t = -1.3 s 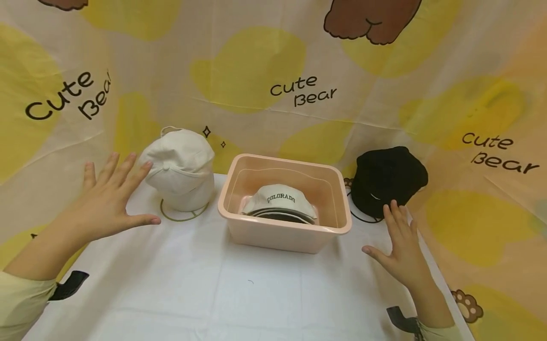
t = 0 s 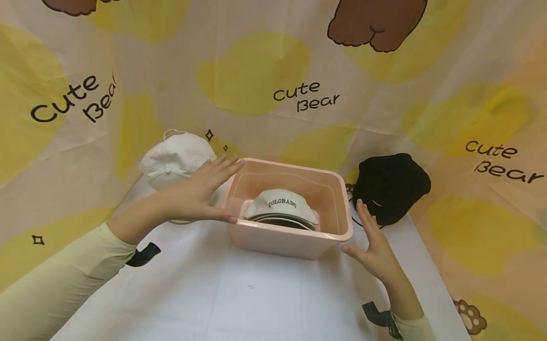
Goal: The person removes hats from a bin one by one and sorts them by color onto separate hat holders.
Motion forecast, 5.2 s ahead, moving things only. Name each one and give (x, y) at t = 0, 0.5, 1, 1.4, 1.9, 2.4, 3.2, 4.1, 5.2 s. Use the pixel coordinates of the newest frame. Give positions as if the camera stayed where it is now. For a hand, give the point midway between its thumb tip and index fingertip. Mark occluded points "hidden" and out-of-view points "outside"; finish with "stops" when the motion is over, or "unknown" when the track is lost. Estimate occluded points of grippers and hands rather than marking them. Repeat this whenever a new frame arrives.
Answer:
white Colorado baseball cap: (281, 203) (281, 203) (281, 203) (285, 202) (282, 202) (281, 199) (269, 175) (238, 115) (184, 104)
left hand: (236, 189) (258, 193) (263, 205) (264, 210) (262, 208) (261, 199) (247, 146) (194, 94) (144, 125)

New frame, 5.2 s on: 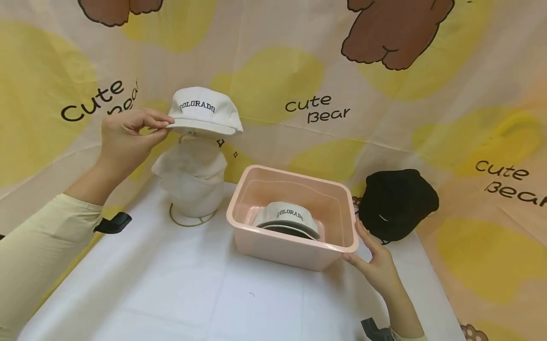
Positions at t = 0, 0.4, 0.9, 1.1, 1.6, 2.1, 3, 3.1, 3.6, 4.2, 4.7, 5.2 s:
white Colorado baseball cap: (203, 111) (199, 129) (200, 153) (197, 159) (197, 170) (199, 180) (206, 180) stops
left hand: (164, 129) (155, 151) (157, 176) (156, 184) (151, 202) (155, 222) (164, 202) (170, 198) (206, 180) (267, 185) (296, 203) (291, 212)

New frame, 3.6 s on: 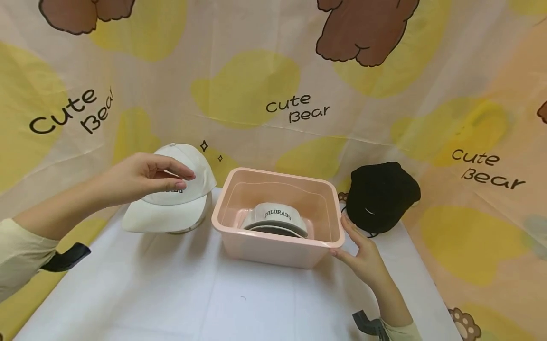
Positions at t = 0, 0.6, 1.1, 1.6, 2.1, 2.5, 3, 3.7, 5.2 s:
white Colorado baseball cap: (276, 216) (276, 216) (276, 216) (276, 216) (279, 218) (278, 217) (274, 214) (266, 199) (257, 145)
left hand: (185, 184) (249, 186) (279, 203) (276, 212) (272, 220) (271, 216) (266, 205) (258, 179) (230, 122)

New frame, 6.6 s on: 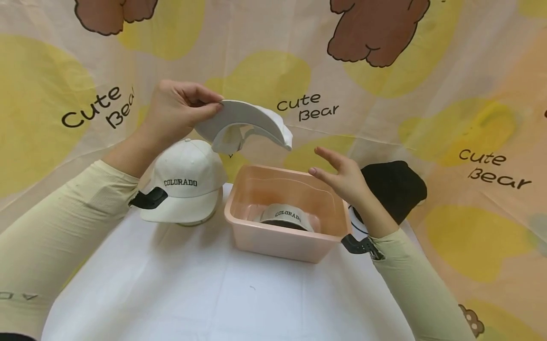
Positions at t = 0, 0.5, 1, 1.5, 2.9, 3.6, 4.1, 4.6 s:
white Colorado baseball cap: (245, 124) (245, 124) (242, 122) (232, 122) (215, 105) (202, 116) (196, 125) (192, 142)
left hand: (218, 105) (216, 105) (211, 105) (199, 100) (184, 93) (170, 113) (165, 134) (164, 164)
right hand: (310, 159) (285, 148) (271, 139) (266, 139) (279, 140) (312, 143) (337, 161) (350, 184)

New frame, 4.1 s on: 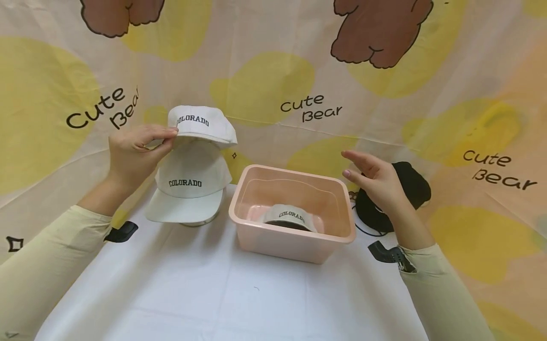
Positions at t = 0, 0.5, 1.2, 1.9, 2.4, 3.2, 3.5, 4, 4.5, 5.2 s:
white Colorado baseball cap: (200, 126) (198, 142) (192, 151) (194, 165) (195, 183) (205, 180) stops
left hand: (169, 135) (168, 165) (160, 179) (162, 201) (164, 224) (173, 205) (196, 196) (247, 189) (281, 192) (288, 212)
right hand: (341, 162) (354, 185) (356, 209) (346, 228) stops

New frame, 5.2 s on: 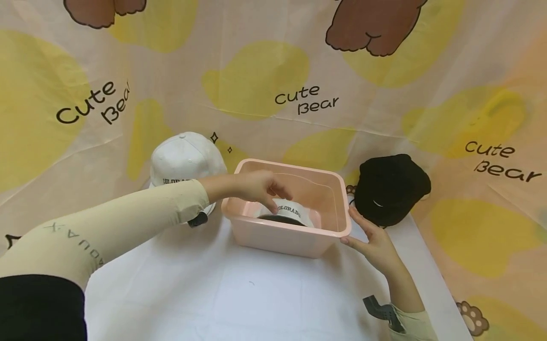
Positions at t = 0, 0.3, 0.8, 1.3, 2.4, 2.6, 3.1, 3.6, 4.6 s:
white Colorado baseball cap: (286, 211) (286, 211) (286, 211) (285, 210) (280, 185) (278, 179) (269, 154) (254, 135) (228, 111)
left hand: (280, 206) (274, 214) (273, 210) (272, 203) (262, 156) (258, 148) (236, 123) (215, 104) (178, 86)

